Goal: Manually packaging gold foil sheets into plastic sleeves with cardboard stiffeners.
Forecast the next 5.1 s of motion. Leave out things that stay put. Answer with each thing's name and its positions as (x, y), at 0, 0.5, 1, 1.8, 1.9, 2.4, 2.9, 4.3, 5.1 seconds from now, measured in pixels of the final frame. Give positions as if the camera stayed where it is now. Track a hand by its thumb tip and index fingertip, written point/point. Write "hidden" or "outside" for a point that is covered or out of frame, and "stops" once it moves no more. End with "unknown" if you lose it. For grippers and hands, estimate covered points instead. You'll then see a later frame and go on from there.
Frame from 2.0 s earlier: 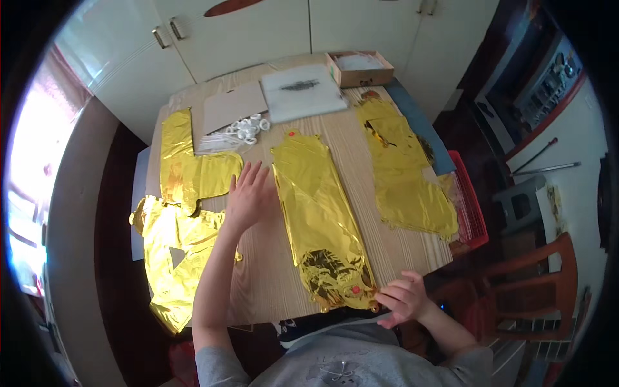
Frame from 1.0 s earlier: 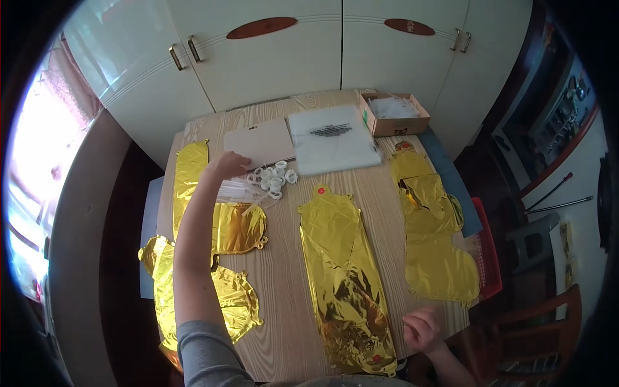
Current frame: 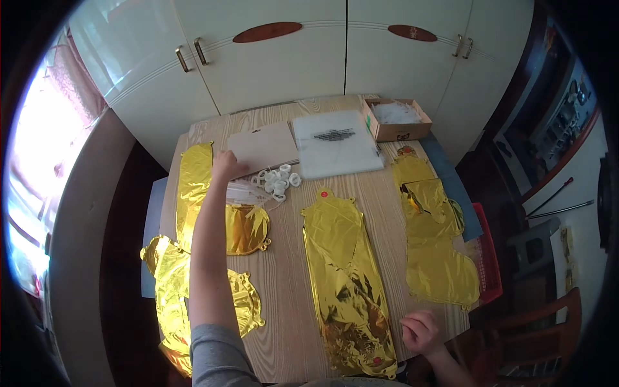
printed cardboard backing card: (263, 148) (262, 148) (262, 148) (252, 142) (248, 137) (328, 268) (337, 308) (434, 238) (416, 245)
left hand: (247, 168)/(236, 155) (238, 180)/(245, 164) (238, 181)/(245, 166) (224, 160)/(223, 158) (214, 154)/(214, 150) (249, 286)/(254, 284) (273, 317)/(275, 311) (216, 156)/(219, 145) (307, 324)/(313, 312)
right hand: (406, 325)/(404, 322) (406, 325)/(404, 322) (405, 325)/(403, 321) (405, 323)/(404, 320) (408, 320)/(407, 316) (378, 247)/(379, 227) (399, 296)/(395, 294) (479, 266)/(480, 257) (449, 269)/(451, 261)

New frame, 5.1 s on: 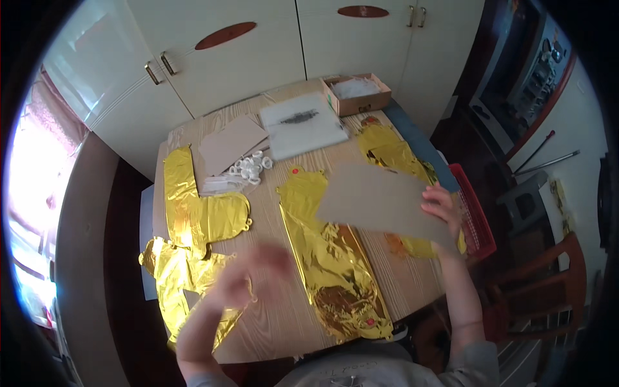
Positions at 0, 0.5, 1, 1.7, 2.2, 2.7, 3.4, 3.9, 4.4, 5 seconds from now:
long folded gold foil balloon: (325, 252) (325, 252) (325, 252) (325, 252) (325, 252) (325, 252) (333, 281) (319, 230) (317, 234) (317, 252)
printed cardboard backing card: (382, 201) (329, 240) (322, 240) (320, 241) (319, 237) (319, 237) (320, 242) (362, 238) (282, 277) (282, 277)
left hand: (281, 286)/(283, 272) outside outside (305, 257)/(313, 245) (313, 261)/(321, 252) (314, 261)/(322, 253) (315, 260)/(323, 252) (290, 261)/(304, 244) (289, 269)/(304, 252) (365, 327)/(358, 298)
right hand: (418, 219)/(419, 210) (351, 227)/(342, 225) (355, 224)/(338, 230) (353, 252)/(342, 248) (357, 252)/(346, 250) (356, 252)/(345, 250) (387, 326)/(371, 321) (332, 196)/(335, 192) (326, 210)/(326, 202) (330, 223)/(331, 220)

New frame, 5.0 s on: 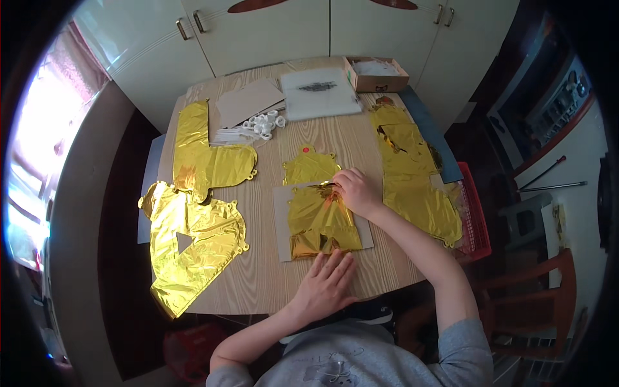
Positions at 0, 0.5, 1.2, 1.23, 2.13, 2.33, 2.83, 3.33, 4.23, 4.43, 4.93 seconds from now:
left hand: (352, 294)/(350, 262) (357, 287)/(354, 251) (359, 285)/(359, 249) (358, 285)/(359, 249) (360, 286)/(352, 249) (360, 286)/(344, 255) (360, 285)/(354, 250) (361, 288)/(360, 251) (350, 286)/(339, 248) (334, 295)/(313, 256) (333, 293)/(323, 253)
right hand: (335, 187)/(338, 183) (337, 187)/(339, 183) (352, 235)/(343, 180) (350, 233)/(343, 178) (308, 243)/(302, 238) (304, 268)/(299, 261) (297, 251)/(294, 246) (347, 184)/(345, 175) (336, 199)/(337, 174) (335, 199)/(335, 175) (337, 242)/(338, 187)

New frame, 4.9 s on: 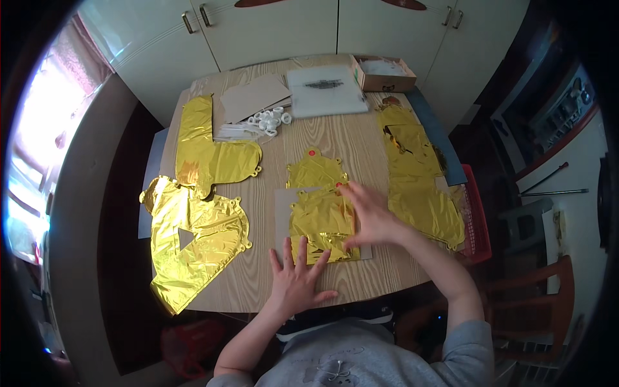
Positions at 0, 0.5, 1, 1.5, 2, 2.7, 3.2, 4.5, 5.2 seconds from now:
printed cardboard backing card: (283, 221) (283, 219) (359, 225) (345, 152) (391, 180) stops
right hand: (342, 242)/(344, 186) (345, 225)/(354, 177) (345, 214)/(350, 173) (383, 129)/(386, 133) (425, 161)/(428, 160) (342, 205)/(336, 187) (319, 205)/(314, 188) (340, 235)/(331, 215) (304, 252)/(288, 230)

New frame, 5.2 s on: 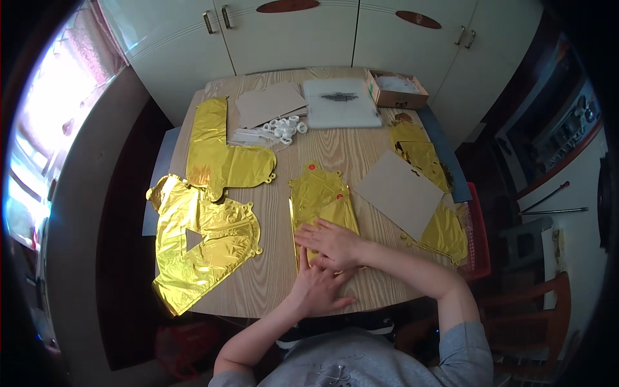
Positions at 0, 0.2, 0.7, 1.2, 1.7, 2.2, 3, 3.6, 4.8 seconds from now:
printed cardboard backing card: (399, 193) (399, 193) (399, 193) (399, 193) (399, 193) (399, 193) (399, 193) (397, 190) (330, 272)
left hand: (352, 300)/(354, 266) (355, 300)/(357, 264) (354, 298)/(358, 261) (354, 300)/(354, 267) (355, 299)/(358, 261) (352, 299)/(357, 260) (352, 300)/(352, 259) (348, 297)/(349, 260) (290, 253)/(289, 238)
right hand: (312, 261)/(297, 239) (311, 240)/(299, 217) (303, 204)/(294, 186) (307, 273)/(300, 268) (347, 245)/(338, 220) (358, 265)/(351, 219) (357, 223)/(356, 195) (407, 199)/(414, 156) (344, 313)/(339, 292)

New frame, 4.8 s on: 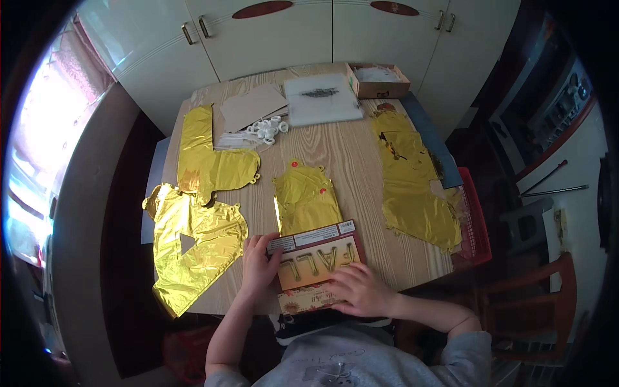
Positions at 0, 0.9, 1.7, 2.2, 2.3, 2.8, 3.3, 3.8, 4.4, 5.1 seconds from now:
long folded gold foil balloon: (306, 205) (306, 205) (297, 189) (298, 190) (299, 190) (309, 234) (301, 190) (301, 189) (302, 189) (308, 232)
printed cardboard backing card: (317, 266) (313, 245) (315, 245) (315, 246) (316, 247) (322, 253) (316, 245) (316, 245) (316, 245) (323, 251)
left hand: (279, 250)/(277, 236) (332, 271)/(323, 237) stops
right hand: (336, 306)/(329, 286) (333, 252)/(331, 230) (324, 201)/(322, 186) (324, 198)/(326, 191) (325, 200)/(325, 192) (335, 219)/(327, 214) (324, 193)/(324, 183) (325, 192)/(323, 185) (325, 194)/(322, 187) (333, 230)/(323, 224)

